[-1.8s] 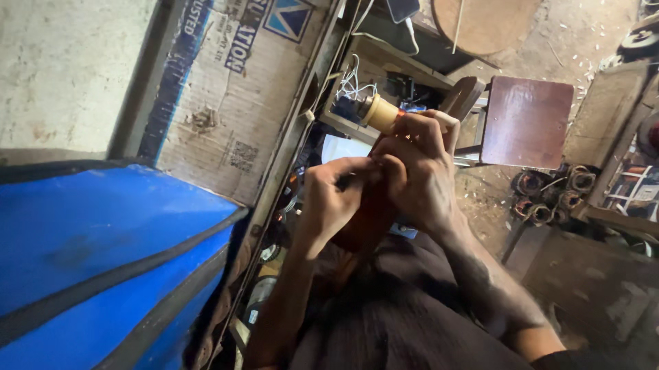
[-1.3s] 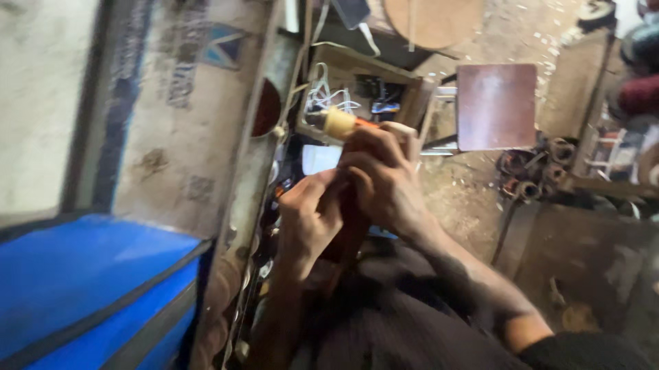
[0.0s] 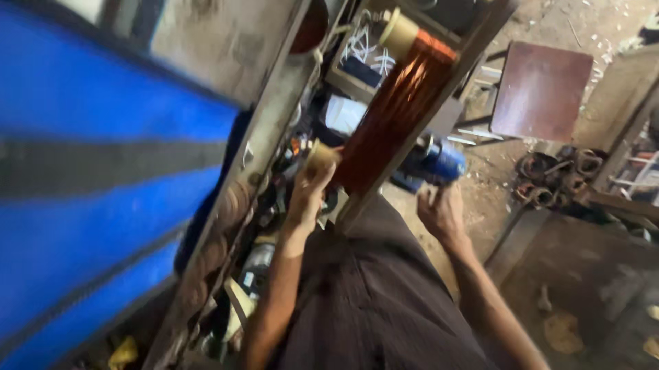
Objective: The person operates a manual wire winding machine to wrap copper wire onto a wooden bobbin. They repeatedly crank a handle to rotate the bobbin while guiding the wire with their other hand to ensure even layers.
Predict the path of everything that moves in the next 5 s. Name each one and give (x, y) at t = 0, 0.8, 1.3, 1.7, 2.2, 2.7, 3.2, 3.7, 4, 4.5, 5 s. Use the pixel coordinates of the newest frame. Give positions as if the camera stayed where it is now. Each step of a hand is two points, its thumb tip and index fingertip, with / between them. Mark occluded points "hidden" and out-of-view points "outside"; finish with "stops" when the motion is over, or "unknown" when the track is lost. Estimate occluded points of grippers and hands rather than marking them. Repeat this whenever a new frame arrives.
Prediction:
wooden bobbin with copper coil: (396, 115) (406, 108) (413, 103) (411, 101) (397, 106) (398, 106) (400, 99) (410, 96) (404, 93) (393, 106) (401, 94)
metal crank handle: (432, 193) (443, 201) (484, 169) (467, 152) (482, 194) (441, 188) (489, 149) (448, 212) (491, 147) (452, 212) (468, 160)
left hand: (332, 165)/(335, 150) (295, 230)/(297, 236) (299, 213)/(302, 223) (297, 222)/(297, 233) (299, 217)/(302, 224) stops
right hand: (430, 186)/(439, 173) (429, 210)/(452, 196) (530, 113)/(506, 139) (464, 139)/(459, 154) (542, 168)/(536, 164) (445, 172)/(445, 167) (535, 116)/(525, 125) (473, 200)/(475, 197) (537, 115)/(533, 118) (483, 203)/(487, 198) (456, 147)/(460, 143)

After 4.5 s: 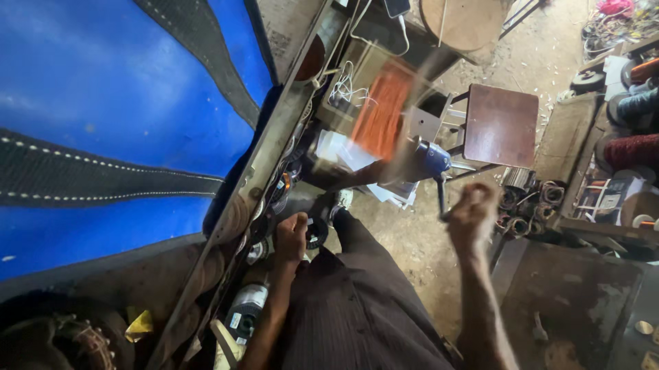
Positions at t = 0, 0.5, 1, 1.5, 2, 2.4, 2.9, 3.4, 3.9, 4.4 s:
metal crank handle: (443, 203) (450, 162) (471, 157) (436, 208) (457, 153) (458, 192) (430, 188) (465, 152) (441, 205) (449, 153)
right hand: (468, 191)/(471, 189) (438, 151)/(442, 148) (514, 132)/(514, 131) (452, 196)/(458, 195) (452, 134)/(461, 138) (502, 169)/(503, 171) (429, 169)/(433, 165) (504, 116)/(497, 120) (464, 194)/(456, 194) (444, 137)/(447, 141)

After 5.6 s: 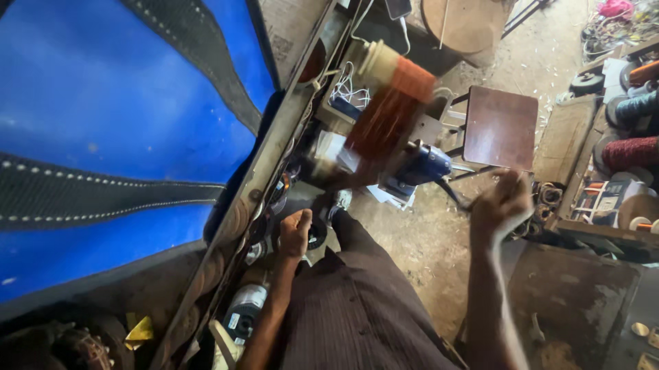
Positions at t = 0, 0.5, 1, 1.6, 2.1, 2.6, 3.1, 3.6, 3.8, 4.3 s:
metal crank handle: (455, 197) (444, 179) (472, 161) (441, 206) (450, 155) (475, 174) (429, 197) (465, 154) (449, 159) (472, 179)
right hand: (509, 174)/(490, 179) (445, 157)/(443, 164) (531, 131)/(517, 130) (463, 191)/(459, 190) (449, 146)/(449, 148) (514, 144)/(507, 144) (432, 182)/(430, 180) (499, 120)/(492, 123) (444, 145)/(446, 154) (512, 151)/(503, 151)

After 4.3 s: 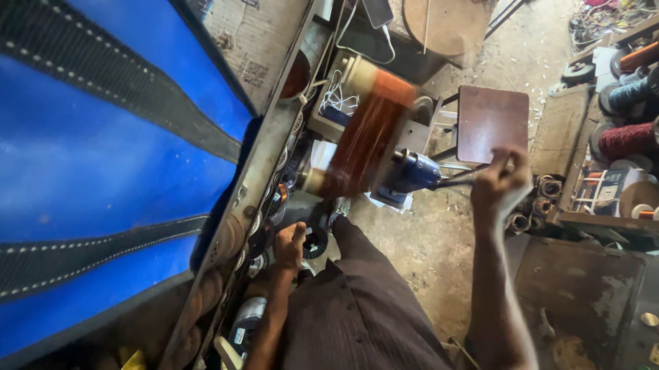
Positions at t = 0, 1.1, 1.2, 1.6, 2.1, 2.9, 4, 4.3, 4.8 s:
wooden bobbin with copper coil: (371, 134) (373, 126) (380, 122) (382, 119) (369, 134) (379, 125) (367, 132) (377, 126) (379, 122)
metal crank handle: (461, 182) (446, 156) (442, 153) (436, 212) (440, 160) (447, 152) (426, 191) (437, 209) (441, 156)
right hand: (499, 152)/(490, 152) (462, 125)/(458, 132) (439, 141)/(439, 148) (458, 196)/(453, 197) (434, 152)/(431, 158) (457, 132)/(454, 141) (422, 178)/(422, 179) (457, 192)/(453, 193) (434, 145)/(438, 153)

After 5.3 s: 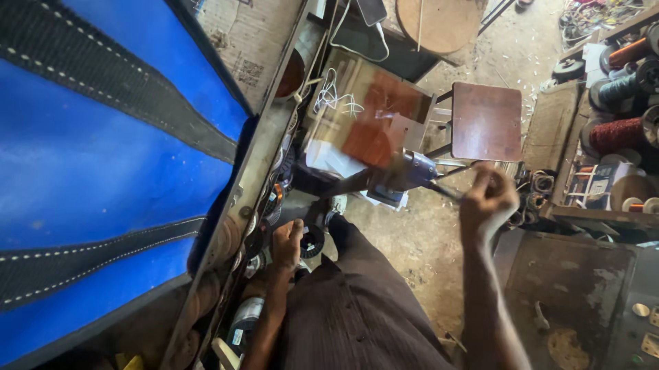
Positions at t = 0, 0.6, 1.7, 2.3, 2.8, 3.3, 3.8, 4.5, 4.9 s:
wooden bobbin with copper coil: (379, 118) (380, 117) (369, 128) (365, 127) (367, 132) (373, 134) (369, 124) (374, 109) (374, 109)
metal crank handle: (449, 194) (417, 197) (417, 205) (455, 156) (435, 172) (430, 183) hidden hidden (453, 143)
left hand: (298, 221)/(295, 239) (298, 219)/(298, 238) (297, 218)/(297, 237) (299, 215)/(296, 236) (306, 203)/(303, 225) (312, 191)/(301, 215) (312, 198)/(307, 200) (292, 72)/(289, 61) (294, 71)/(291, 67)
right hand: (483, 169)/(476, 168) (422, 180)/(421, 181) (420, 187)/(420, 189) (485, 113)/(473, 125) (429, 159)/(429, 158) (436, 161)/(431, 160) (396, 104)/(418, 67) (409, 94)/(419, 66) (408, 92)/(419, 67)

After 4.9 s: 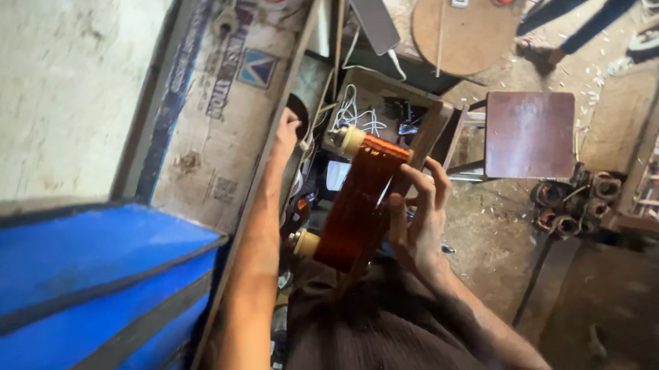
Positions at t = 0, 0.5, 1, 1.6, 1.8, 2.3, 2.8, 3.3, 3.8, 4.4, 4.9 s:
short copper tie wire: hidden hidden (279, 151) (352, 202) (368, 220) (372, 216) (354, 204) (343, 193) (343, 187) (352, 194) (342, 187)
left hand: (300, 119)/(297, 116) (286, 116)/(283, 115) (282, 160)/(285, 157) (332, 192)/(337, 192) (347, 207)/(349, 206) (336, 185)/(339, 164) (335, 189)/(349, 179) (327, 190)/(337, 186) (346, 189)/(343, 177) (343, 192)/(343, 171) (339, 186)/(310, 142)
right hand: (396, 192)/(407, 165) (397, 192)/(408, 166) (399, 205)/(411, 177) (385, 240)/(389, 230) (381, 244)/(390, 226) (381, 228)/(385, 221) (362, 218)/(365, 213) (352, 194)/(350, 188) (351, 192)/(351, 183) (361, 187)/(360, 179) (349, 196)/(353, 185)

